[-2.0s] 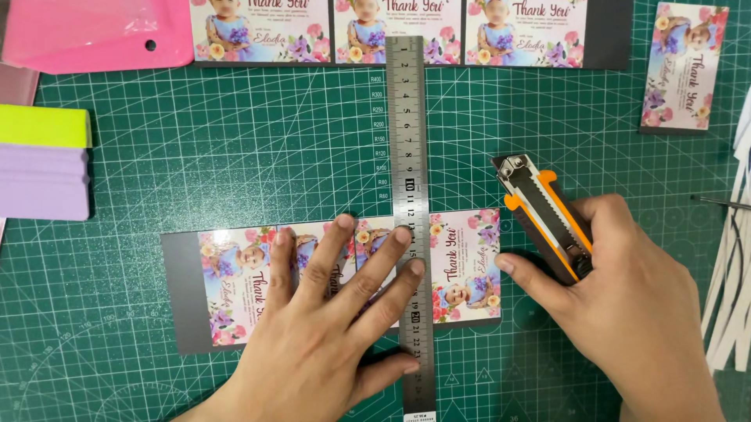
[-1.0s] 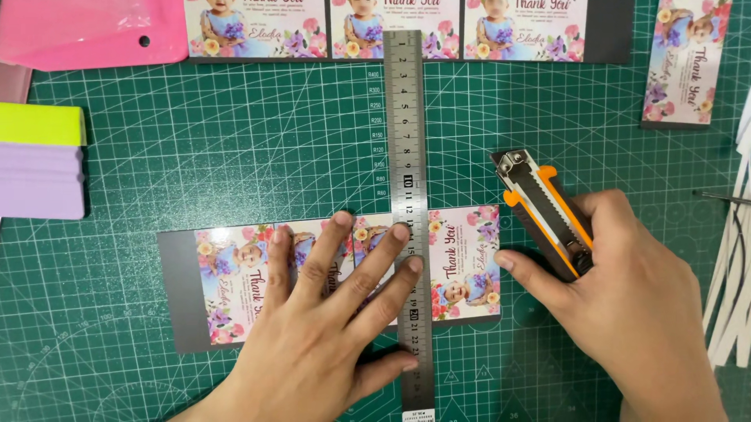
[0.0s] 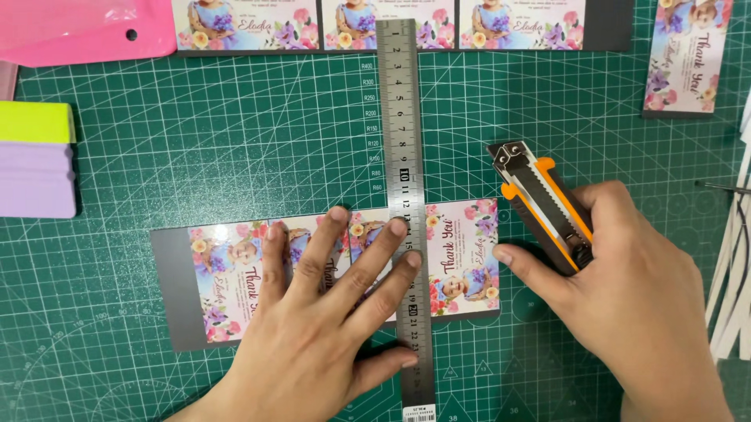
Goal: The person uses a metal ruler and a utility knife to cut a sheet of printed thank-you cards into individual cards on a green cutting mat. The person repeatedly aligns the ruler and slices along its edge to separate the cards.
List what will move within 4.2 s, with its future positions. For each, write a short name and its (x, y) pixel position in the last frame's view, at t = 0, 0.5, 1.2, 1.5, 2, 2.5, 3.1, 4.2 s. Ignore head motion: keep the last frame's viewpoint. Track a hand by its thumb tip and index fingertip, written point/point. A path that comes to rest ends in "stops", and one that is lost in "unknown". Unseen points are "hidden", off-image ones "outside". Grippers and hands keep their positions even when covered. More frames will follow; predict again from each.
steel ruler: (408, 231) (409, 231) (409, 232) (409, 231) (408, 231) (408, 230) (408, 230) (407, 250)
left hand: (421, 362)/(415, 259) (418, 363)/(415, 260) (420, 361)/(413, 261) (422, 361)/(412, 260) (419, 361)/(413, 261) (421, 363)/(414, 261) (420, 360)/(414, 260) (410, 334)/(407, 247)

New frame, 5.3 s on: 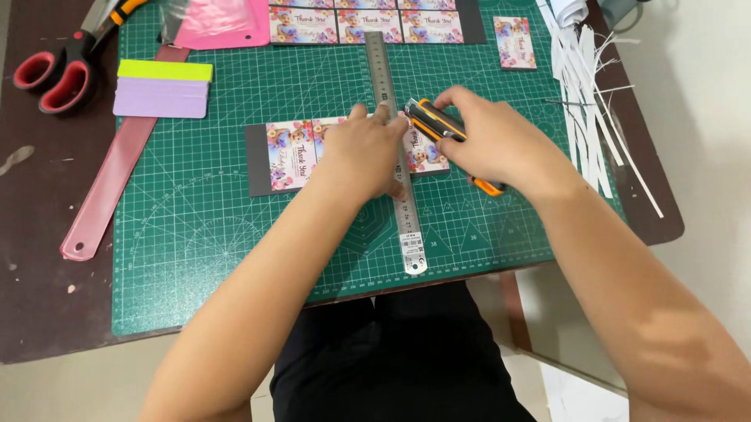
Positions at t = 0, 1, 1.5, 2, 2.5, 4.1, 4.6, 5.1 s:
steel ruler: (393, 147) (401, 156) (403, 160) (404, 161) (402, 169) (402, 166) hidden hidden
orange and black utility knife: (454, 144) (450, 136) (449, 136) (448, 137) (445, 145) (447, 178) (451, 206) (461, 233)
right hand: (447, 147)/(440, 110) (439, 136)/(434, 107) (441, 135)/(434, 109) (440, 135)/(447, 136) (440, 145)/(455, 154) (441, 186)/(443, 164) (450, 214)/(452, 186) (458, 242)/(460, 213)

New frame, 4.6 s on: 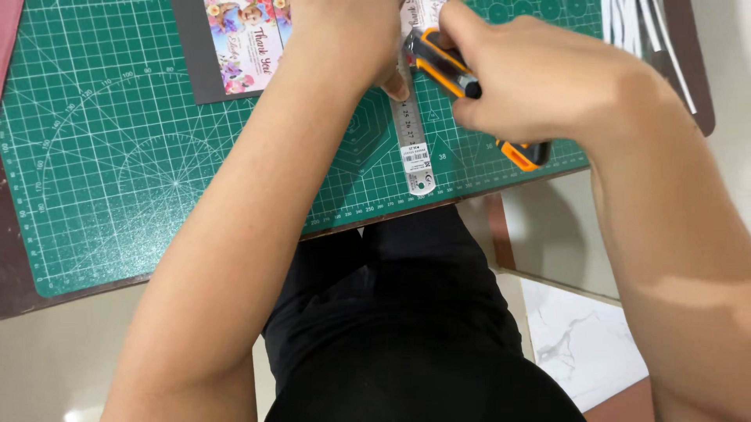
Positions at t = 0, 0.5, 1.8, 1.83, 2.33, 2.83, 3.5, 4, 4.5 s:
steel ruler: hidden hidden (390, 44) (390, 45) (400, 63) (405, 59) (410, 62) (377, 39) (374, 34)
orange and black utility knife: (475, 97) (489, 134) outside outside (467, 24) (477, 64) (502, 124) (569, 27) (542, 5)
right hand: (475, 108)/(476, 69) (486, 144)/(487, 106) outside outside (471, 55)/(464, 10) (478, 99)/(477, 55) (520, 153)/(500, 97) (562, 71)/outside (531, 41)/outside

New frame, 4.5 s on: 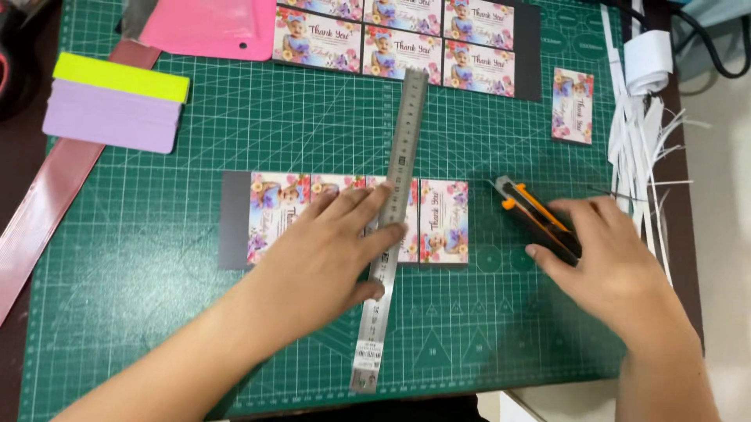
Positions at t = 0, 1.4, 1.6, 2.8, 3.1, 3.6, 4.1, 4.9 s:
steel ruler: (391, 220) (389, 209) (389, 209) (389, 209) (389, 209) (389, 209) (390, 220) (403, 309)
single floral thank-you card: (444, 222) (415, 280) (432, 257) (414, 252) (414, 252) (411, 283) (453, 247) (438, 256)
left hand: (376, 295)/(402, 231) (411, 254)/(407, 253) (404, 252)/(405, 251) (377, 212)/(366, 232) (369, 199)/(359, 234) (399, 235)/(397, 248) (372, 300)/(408, 244) outside
right hand: (537, 251)/(556, 205) (446, 261)/(436, 258) (466, 238)/(454, 231) (444, 265)/(446, 257) (442, 265)/(448, 258) (424, 274)/(420, 270) (478, 248)/(473, 217) (459, 305)/(452, 287)

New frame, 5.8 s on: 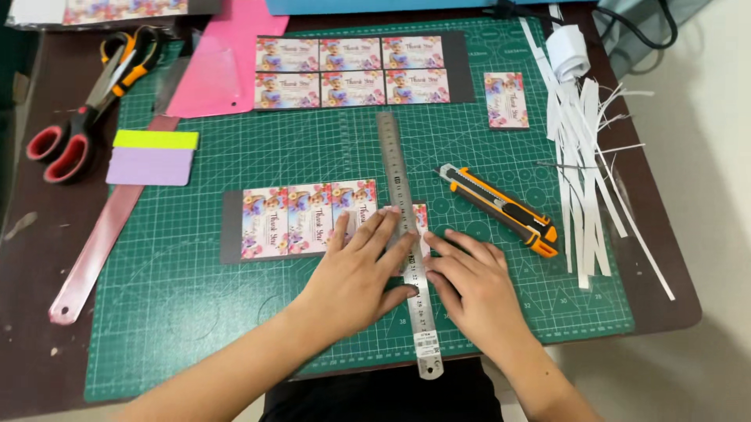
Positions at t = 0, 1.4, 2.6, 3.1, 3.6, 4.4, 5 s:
steel ruler: (407, 231) (420, 218) (416, 218) stops
left hand: (416, 295)/(413, 237) (426, 299)/(416, 221) (420, 301)/(415, 240) (379, 241)/(371, 210) (392, 274)/(382, 217) (392, 273)/(384, 217) (410, 293)/(404, 237)
right hand: (430, 274)/(427, 268) (438, 265)/(436, 244) (431, 271)/(430, 244) stops

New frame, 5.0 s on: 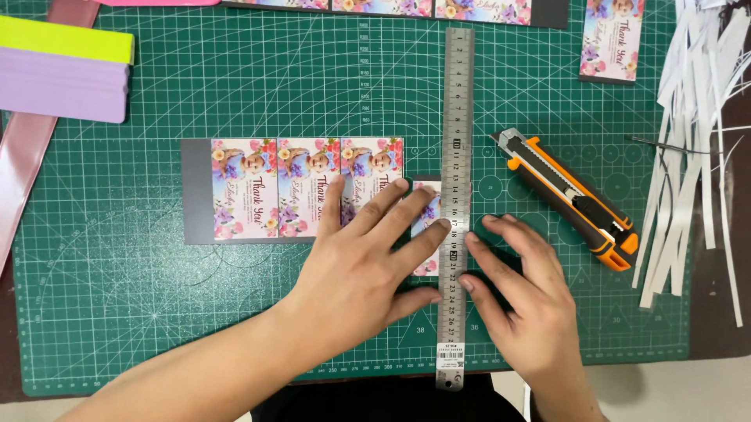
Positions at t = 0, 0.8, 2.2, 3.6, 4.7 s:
left hand: (438, 297)/(441, 227) (386, 226)/(397, 198) (409, 269)/(415, 209) (406, 265)/(409, 198) (405, 265)/(410, 198)

